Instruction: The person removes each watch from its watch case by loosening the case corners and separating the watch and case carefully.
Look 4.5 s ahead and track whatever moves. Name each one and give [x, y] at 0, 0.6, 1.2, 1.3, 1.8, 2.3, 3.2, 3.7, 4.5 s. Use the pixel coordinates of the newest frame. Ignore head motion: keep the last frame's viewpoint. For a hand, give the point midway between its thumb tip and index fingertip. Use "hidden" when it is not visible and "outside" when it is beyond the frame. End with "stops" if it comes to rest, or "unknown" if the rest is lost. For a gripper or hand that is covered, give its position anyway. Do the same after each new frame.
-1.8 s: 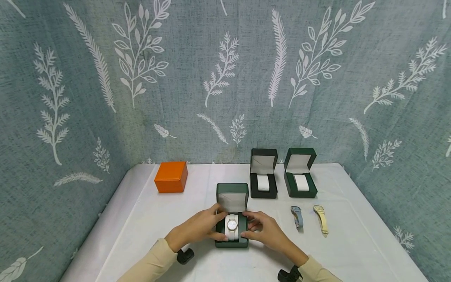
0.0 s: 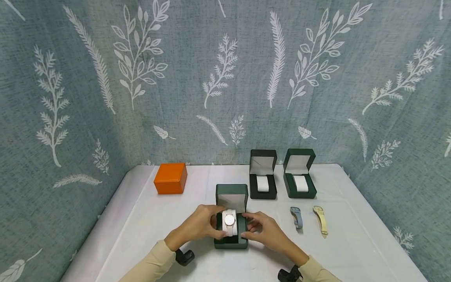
right hand: [236, 223] [233, 220] [225, 221] [225, 220] [224, 220] [225, 220] stops

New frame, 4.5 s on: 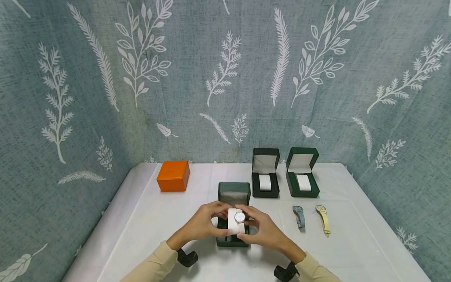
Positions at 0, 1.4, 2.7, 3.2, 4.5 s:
white round-faced watch: [240, 218] [263, 213] [277, 206] stops
right hand: [231, 218] [254, 213] [269, 205] stops

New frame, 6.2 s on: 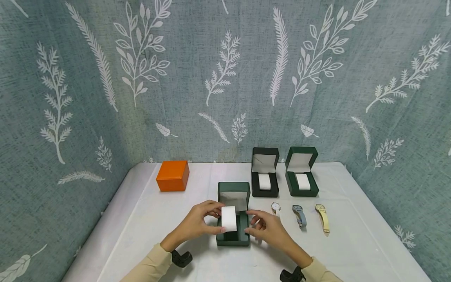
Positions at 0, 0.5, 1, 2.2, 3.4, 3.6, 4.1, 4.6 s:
green watch case: [233, 215] [233, 215] [233, 215] [233, 215] [233, 214] [234, 214] [233, 213] [227, 197]
white watch cushion: [228, 219] [229, 220] [232, 223] [233, 225] [233, 224] [233, 225] [232, 223] [227, 208]
left hand: [220, 216] [220, 217] [225, 221] [226, 222] [215, 221] [215, 222] [215, 221] [210, 207]
right hand: [239, 220] [237, 221] [237, 222] [238, 221] [241, 226] [240, 227] [238, 225] [232, 209]

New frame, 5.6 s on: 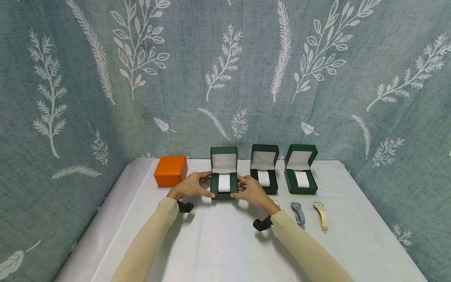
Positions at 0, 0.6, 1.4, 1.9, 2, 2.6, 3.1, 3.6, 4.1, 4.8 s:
left hand: [208, 183] [208, 179] [210, 180] [202, 189] [203, 193] [219, 217] [219, 220] [200, 200] [170, 176] [154, 162]
right hand: [228, 184] [227, 182] [228, 182] [233, 189] [234, 193] [241, 216] [243, 219] [231, 211] [213, 198] [197, 191]

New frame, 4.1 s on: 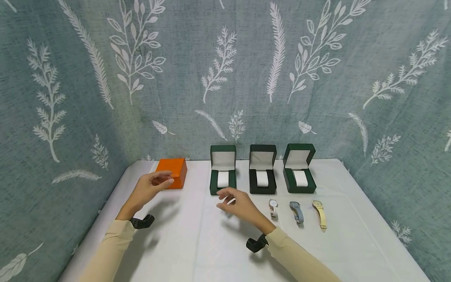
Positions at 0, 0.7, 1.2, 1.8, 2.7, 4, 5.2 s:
orange watch case: [171, 172] [171, 172] [171, 172] [171, 172] [172, 178] [176, 190] [198, 206]
left hand: [168, 177] [153, 164] [152, 165] [155, 172] [156, 176] [160, 189] [183, 203]
right hand: [211, 199] [196, 192] [186, 188] [182, 188] [178, 187] [183, 196] [207, 216]

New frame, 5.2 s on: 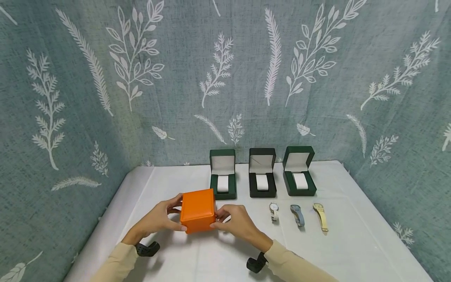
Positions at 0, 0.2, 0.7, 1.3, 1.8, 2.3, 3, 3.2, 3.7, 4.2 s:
orange watch case: [198, 211] [204, 214] [217, 220] [223, 225] stops
left hand: [183, 208] [187, 211] [201, 216] [206, 221] [206, 222] [205, 225] stops
right hand: [207, 220] [213, 225] [226, 232] [233, 238] [233, 237] [232, 221] [226, 225] [227, 224] [226, 222] [227, 216]

